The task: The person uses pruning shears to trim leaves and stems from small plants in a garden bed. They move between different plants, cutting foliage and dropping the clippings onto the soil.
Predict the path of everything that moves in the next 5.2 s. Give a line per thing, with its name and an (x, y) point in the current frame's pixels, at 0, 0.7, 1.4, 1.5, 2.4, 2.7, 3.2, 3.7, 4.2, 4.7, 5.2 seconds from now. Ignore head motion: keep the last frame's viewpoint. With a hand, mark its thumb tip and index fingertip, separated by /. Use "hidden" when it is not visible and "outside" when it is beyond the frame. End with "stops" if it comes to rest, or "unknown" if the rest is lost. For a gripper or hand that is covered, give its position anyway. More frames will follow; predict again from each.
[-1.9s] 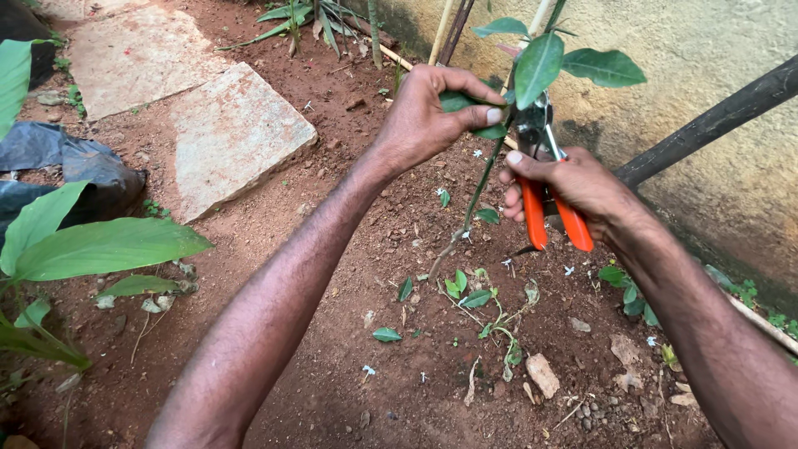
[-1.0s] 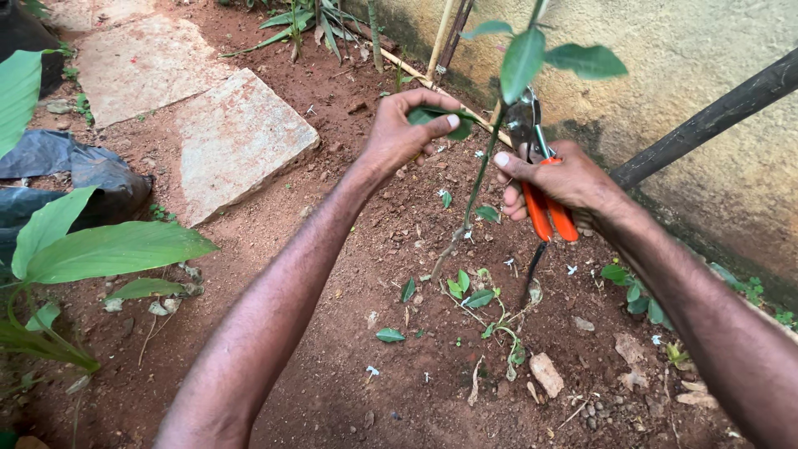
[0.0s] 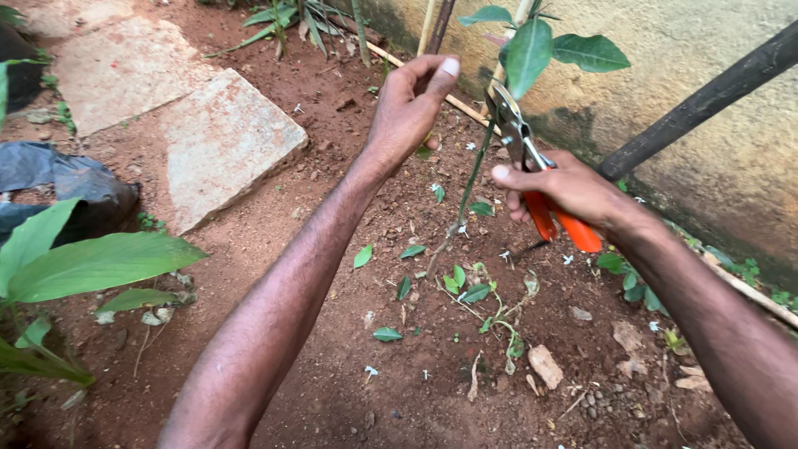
orange-handled pruning shears: (530, 168) (551, 120) (539, 133) (530, 146) (508, 114) (515, 113) (514, 116) (517, 108) (535, 173) (534, 148) (525, 141)
small yellow lemon: hidden (450, 123) (426, 121) (431, 124) hidden hidden (456, 207) (500, 221) (467, 244) (481, 251) hidden
oval green leaf: (527, 55) (493, 43) (450, 67) (459, 89) (397, 271) stops
left hand: (449, 78)/(449, 71) (488, 49)/(485, 65) (445, 52)/(424, 47) (459, 61)/(414, 35) (459, 42)/(467, 28) (462, 56)/(462, 39) (527, 143)/(486, 173) (552, 149)/(515, 165) (554, 229)/(534, 225) (558, 233)/(510, 173) (572, 225)/(515, 162)
right hand: (500, 176)/(515, 196) (518, 122)/(518, 152) (504, 132)/(507, 160) (501, 142)/(504, 174) (482, 97)/(483, 134) (483, 106)/(492, 135) (491, 110)/(494, 138) (490, 98)/(501, 132) (500, 171)/(515, 198) (501, 149)/(502, 178) (494, 139)/(496, 164)

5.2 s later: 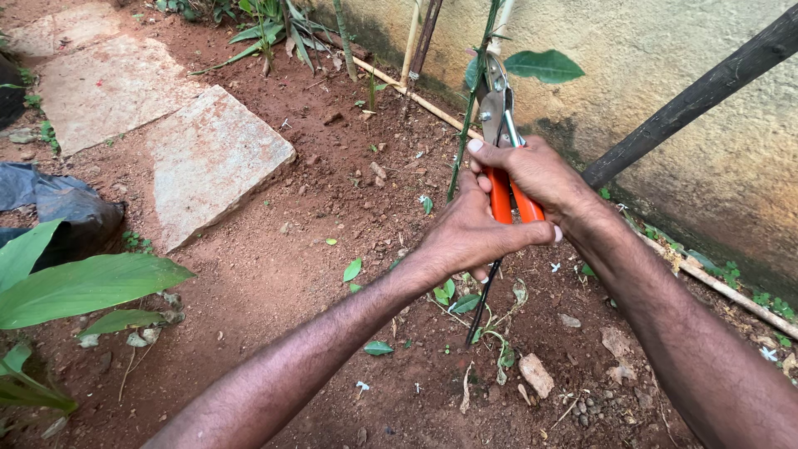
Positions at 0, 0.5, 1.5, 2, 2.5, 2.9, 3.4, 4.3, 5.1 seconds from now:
orange-handled pruning shears: (505, 150) (506, 149) (535, 197) (530, 175) (533, 164) (526, 162) (520, 164) (520, 182) (488, 193)
small yellow lemon: hidden hidden hidden (433, 133) (446, 113) (438, 111) (427, 109) hidden hidden
small dark green leaf: (473, 74) (473, 74) (473, 74) (473, 74) (488, 74) (487, 85) (480, 83) (458, 87) (395, 254)
left hand: (554, 232)/(497, 170) (541, 239)/(519, 231) (447, 118)/(448, 114) (459, 67)/(461, 60) (483, 78)/(477, 57) (481, 81)/(473, 60) (463, 78)/(457, 60) (443, 83)/(444, 67) (461, 107)/(470, 93)
right hand: (475, 148)/(478, 173) (474, 149)/(489, 173) (512, 211)/(501, 210) (510, 165)/(497, 173) (507, 173)/(514, 177) (501, 176)/(507, 174) (484, 167)/(506, 181) (489, 178)/(498, 187) (460, 206)/(463, 215)

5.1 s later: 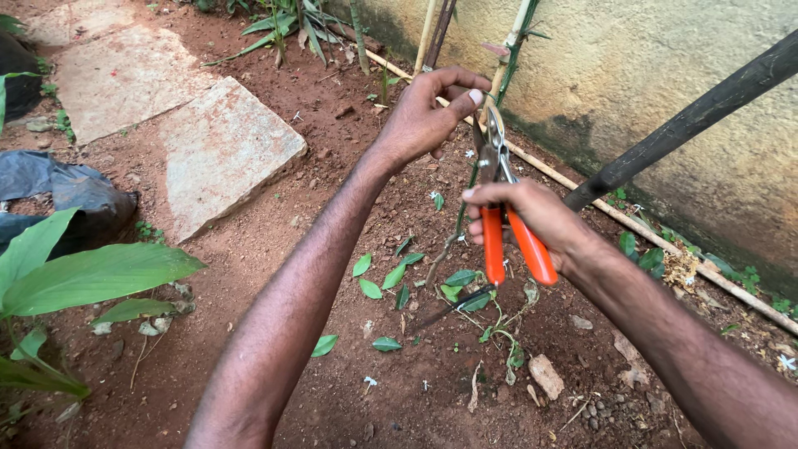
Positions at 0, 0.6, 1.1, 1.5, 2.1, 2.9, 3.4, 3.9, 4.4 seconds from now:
orange-handled pruning shears: (499, 187) (497, 172) (474, 179) (452, 167) (449, 148) (456, 142) (467, 148) (456, 175) (491, 201)
small yellow lemon: hidden hidden (396, 191) (383, 219) (378, 204) (398, 215) (398, 219) (397, 224) (399, 173)
left hand: (473, 99)/(483, 84) (471, 101)/(477, 75) (462, 145)/(444, 178) (443, 221)/(433, 232) (444, 200)/(439, 197) (447, 207)/(438, 209) (455, 209)/(444, 211) (463, 237)/(462, 223) (452, 122)/(445, 142)
right hand: (470, 199)/(473, 209) (463, 175)/(476, 193) (455, 149)/(444, 164) (435, 128)/(449, 153) (435, 118)/(432, 141) (435, 126)/(435, 171) (447, 129)/(446, 168) (434, 164)/(432, 191) (472, 195)/(465, 214)

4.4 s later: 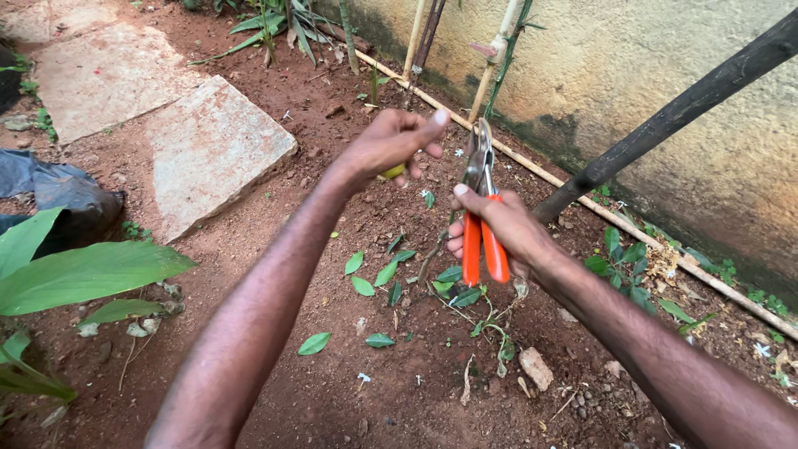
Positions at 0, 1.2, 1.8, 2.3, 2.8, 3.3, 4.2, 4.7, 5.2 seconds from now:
orange-handled pruning shears: (481, 197) (496, 187) (498, 187) (503, 185) (499, 185) (490, 188) stops
small yellow lemon: (393, 170) hidden hidden hidden hidden hidden hidden (451, 201) (448, 200)
left hand: (444, 119)/(437, 140) (512, 162)/(482, 198) (515, 165)/(484, 200) (516, 162)/(492, 196) (510, 158)/(477, 189) (511, 157)/(474, 183) (514, 162)/(472, 181) (509, 168)/(487, 190) (505, 166)/(486, 187)
right hand: (463, 192)/(456, 210) (483, 190)/(478, 205) (481, 192)/(480, 206) (492, 191)/(486, 203) (488, 208)/(478, 203) (471, 217)/(465, 212) (473, 212)/(480, 229) (471, 202)/(475, 219) (474, 198)/(467, 215)

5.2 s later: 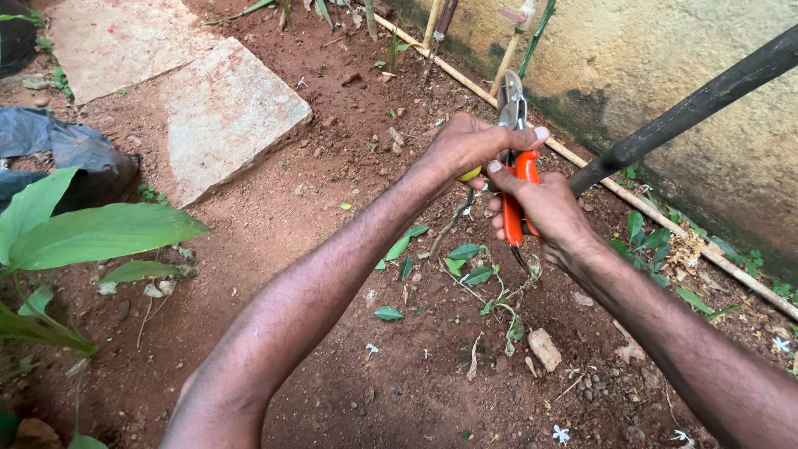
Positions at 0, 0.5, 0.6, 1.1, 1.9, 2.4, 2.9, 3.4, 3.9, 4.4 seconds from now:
orange-handled pruning shears: (516, 153) (518, 156) (518, 158) (518, 154) (579, 118) (591, 107) (585, 94) (597, 70) (616, 51) (618, 50)
left hand: (532, 137)/(509, 159) (535, 140)/(508, 164) (535, 142)/(506, 164) (536, 136)/(500, 159) (501, 5)/outside outside (563, 45)/outside (549, 35)/outside (555, 27)/outside (553, 28)/outside
right hand: (497, 170)/(488, 189) (496, 181)/(497, 198) (496, 179)/(502, 199) (499, 175)/(500, 186) (571, 125)/(536, 126) (552, 119)/(615, 93) (548, 108)/(613, 81) (587, 90)/(627, 59) (636, 71)/(644, 54) (645, 62)/(649, 53)

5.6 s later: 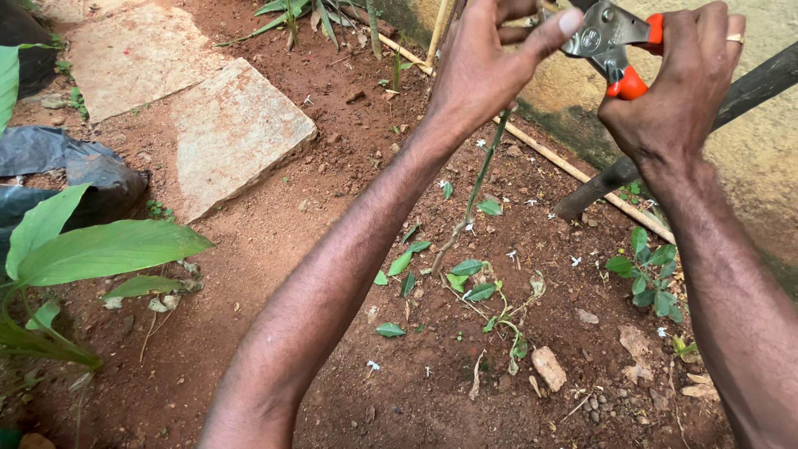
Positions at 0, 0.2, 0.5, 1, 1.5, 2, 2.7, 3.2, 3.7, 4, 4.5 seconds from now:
orange-handled pruning shears: (630, 50) (615, 59) (571, 101) (578, 72) (569, 72) (572, 62) (573, 61) (563, 69) (560, 62) stops
left hand: (572, 23)/outside outside/(532, 6) outside outside outside outside outside outside outside outside outside
right hand: (635, 88)/(655, 49) (608, 86)/(629, 67) (549, 128)/(568, 136) (550, 78)/(544, 105) (542, 76)/(533, 103) (539, 78)/(535, 108) (538, 76)/(543, 105) (521, 86)/(543, 114) (520, 81)/(537, 108) (525, 74)/(525, 109) (528, 76)/(532, 115)

